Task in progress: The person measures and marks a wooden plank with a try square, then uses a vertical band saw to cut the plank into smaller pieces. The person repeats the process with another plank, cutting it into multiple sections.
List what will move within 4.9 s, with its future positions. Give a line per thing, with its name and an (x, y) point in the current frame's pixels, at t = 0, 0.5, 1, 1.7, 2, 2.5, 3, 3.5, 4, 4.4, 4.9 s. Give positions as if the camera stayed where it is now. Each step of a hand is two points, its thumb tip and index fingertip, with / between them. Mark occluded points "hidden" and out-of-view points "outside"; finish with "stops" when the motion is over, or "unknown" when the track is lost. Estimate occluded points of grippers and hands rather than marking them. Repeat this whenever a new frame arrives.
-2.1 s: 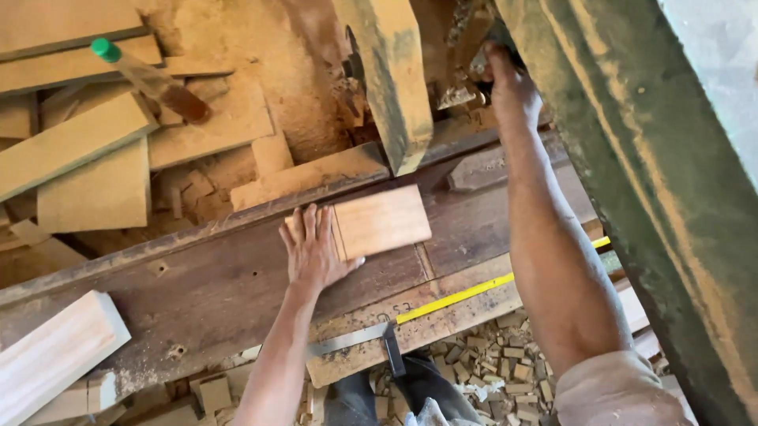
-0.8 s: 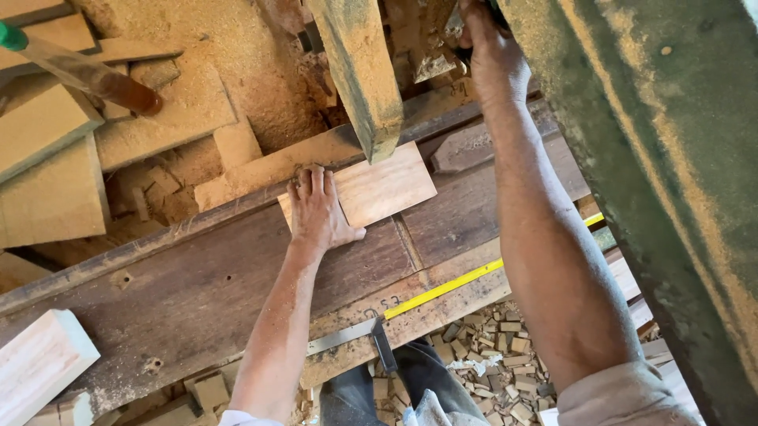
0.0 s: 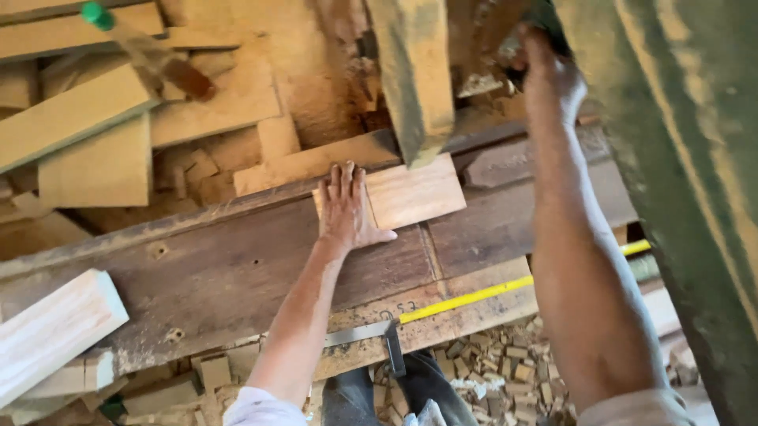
short pale wooden block with grooves: (390, 199) (388, 202) (382, 203) (379, 201) (383, 199) (382, 200) (384, 198) (386, 200) (385, 268) (368, 212) (386, 199)
sliding circular saw head with dusty guard: (415, 65) (424, 43) (430, 67) (441, 95) (465, 110) (501, 163) (488, 137) (427, 44) (408, 41) (401, 45) (405, 48)
left hand: (394, 238)/(360, 168) (393, 240)/(363, 171) (393, 239)/(363, 170) (388, 241)/(359, 180) (393, 238)/(363, 171) (391, 235)/(362, 174) (392, 236)/(365, 171) (377, 220)/(369, 177) (375, 276)/(361, 250) (369, 260)/(335, 202) (378, 237)/(345, 177)
right hand: (526, 30)/(518, 61) (548, 62)/(564, 74) (564, 114)/(585, 106) (580, 147)/(581, 165) (597, 173)/(608, 177) (645, 239)/(638, 254) (630, 206)/(624, 223) (565, 61)/(557, 80) (523, 27)/(511, 63) (519, 29)/(501, 28) (517, 32)/(508, 46)

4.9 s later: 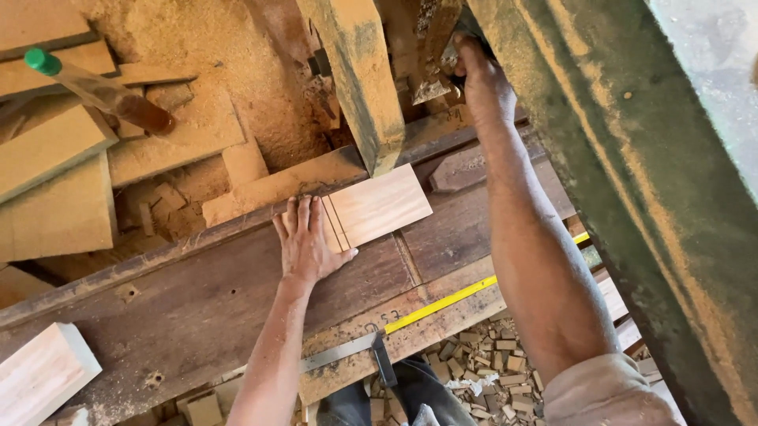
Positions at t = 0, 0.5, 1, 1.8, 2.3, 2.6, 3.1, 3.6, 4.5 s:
short pale wooden block with grooves: (359, 214) (364, 212) (365, 212) (366, 212) (368, 211) (365, 215) (353, 225) (343, 226) (351, 223)
sliding circular saw head with dusty guard: (359, 69) (357, 74) (357, 75) (358, 84) (359, 81) (374, 76) (370, 85) (368, 106) (428, 147)
left hand: (355, 252)/(315, 197) (356, 257)/(323, 194) (357, 257)/(325, 193) (365, 254)/(331, 190) (366, 253)/(332, 189) (367, 256)/(332, 193) (352, 255)/(328, 203) (325, 243)/(318, 206) (358, 258)/(324, 196)
right hand: (461, 46)/(455, 59) (460, 48)/(448, 39) (458, 50)/(445, 52) (463, 48)/(443, 49) (463, 51)/(450, 53) (482, 72)/(485, 73) (505, 103)/(505, 125) (498, 134)/(501, 150) (559, 194)/(560, 206)

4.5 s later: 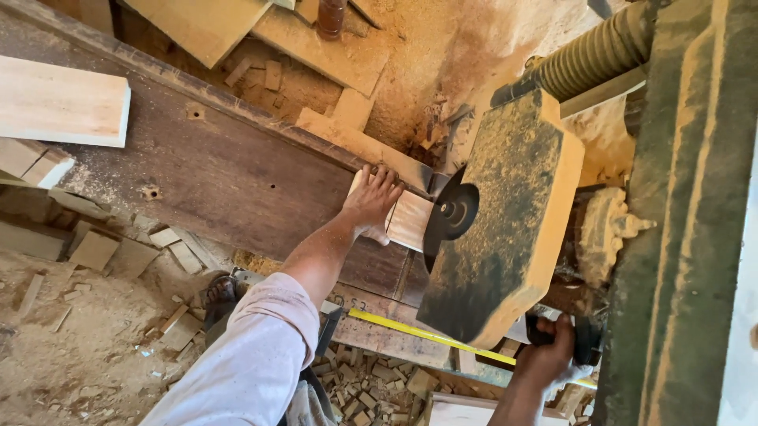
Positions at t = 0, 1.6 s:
short pale wooden block with grooves: (405, 218) (343, 226)
sliding circular saw head with dusty guard: (506, 219) (532, 117)
left hand: (387, 245)/(404, 184) (323, 263)/(311, 192)
right hand: (564, 318)/(559, 326) (575, 201)/(586, 206)

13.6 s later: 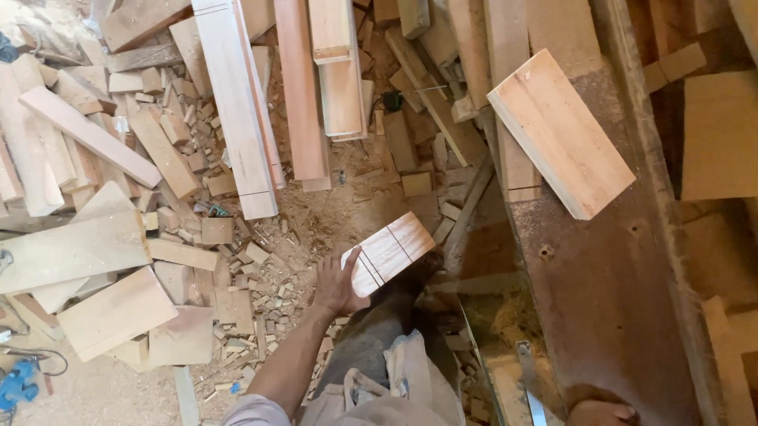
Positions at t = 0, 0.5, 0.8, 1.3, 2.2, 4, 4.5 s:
short pale wooden block with grooves: (387, 253) (439, 296) (535, 352) outside outside (484, 355) (412, 283)
left hand: (361, 297)/(360, 246) (393, 335)/(403, 277) (467, 337)/(528, 319) outside outside (423, 382)/(457, 320) (378, 289)/(364, 292)
right hand: (627, 397)/(633, 408) (628, 406)/(633, 425) outside outside outside (585, 380)/(550, 361) (427, 303)/(442, 308)

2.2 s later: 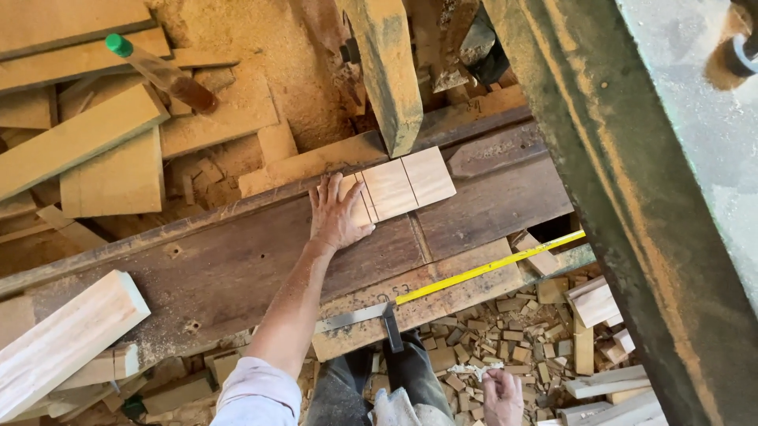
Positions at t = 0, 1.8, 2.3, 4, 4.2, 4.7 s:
short pale wooden block with grooves: (391, 189) (250, 417) outside hidden hidden hidden
plain pale wooden plank: (59, 341) (59, 341) (59, 341) (54, 354) (47, 352) (238, 322)
left hand: (372, 231)/(361, 182) outside outside (108, 371)/(51, 332) (86, 375)/(47, 324) (263, 352)/(237, 291)
right hand: (487, 378)/(489, 374) (316, 281)/(305, 310) outside/(269, 409) (370, 347)/(378, 343) (379, 370)/(387, 388) (390, 330)/(415, 326)

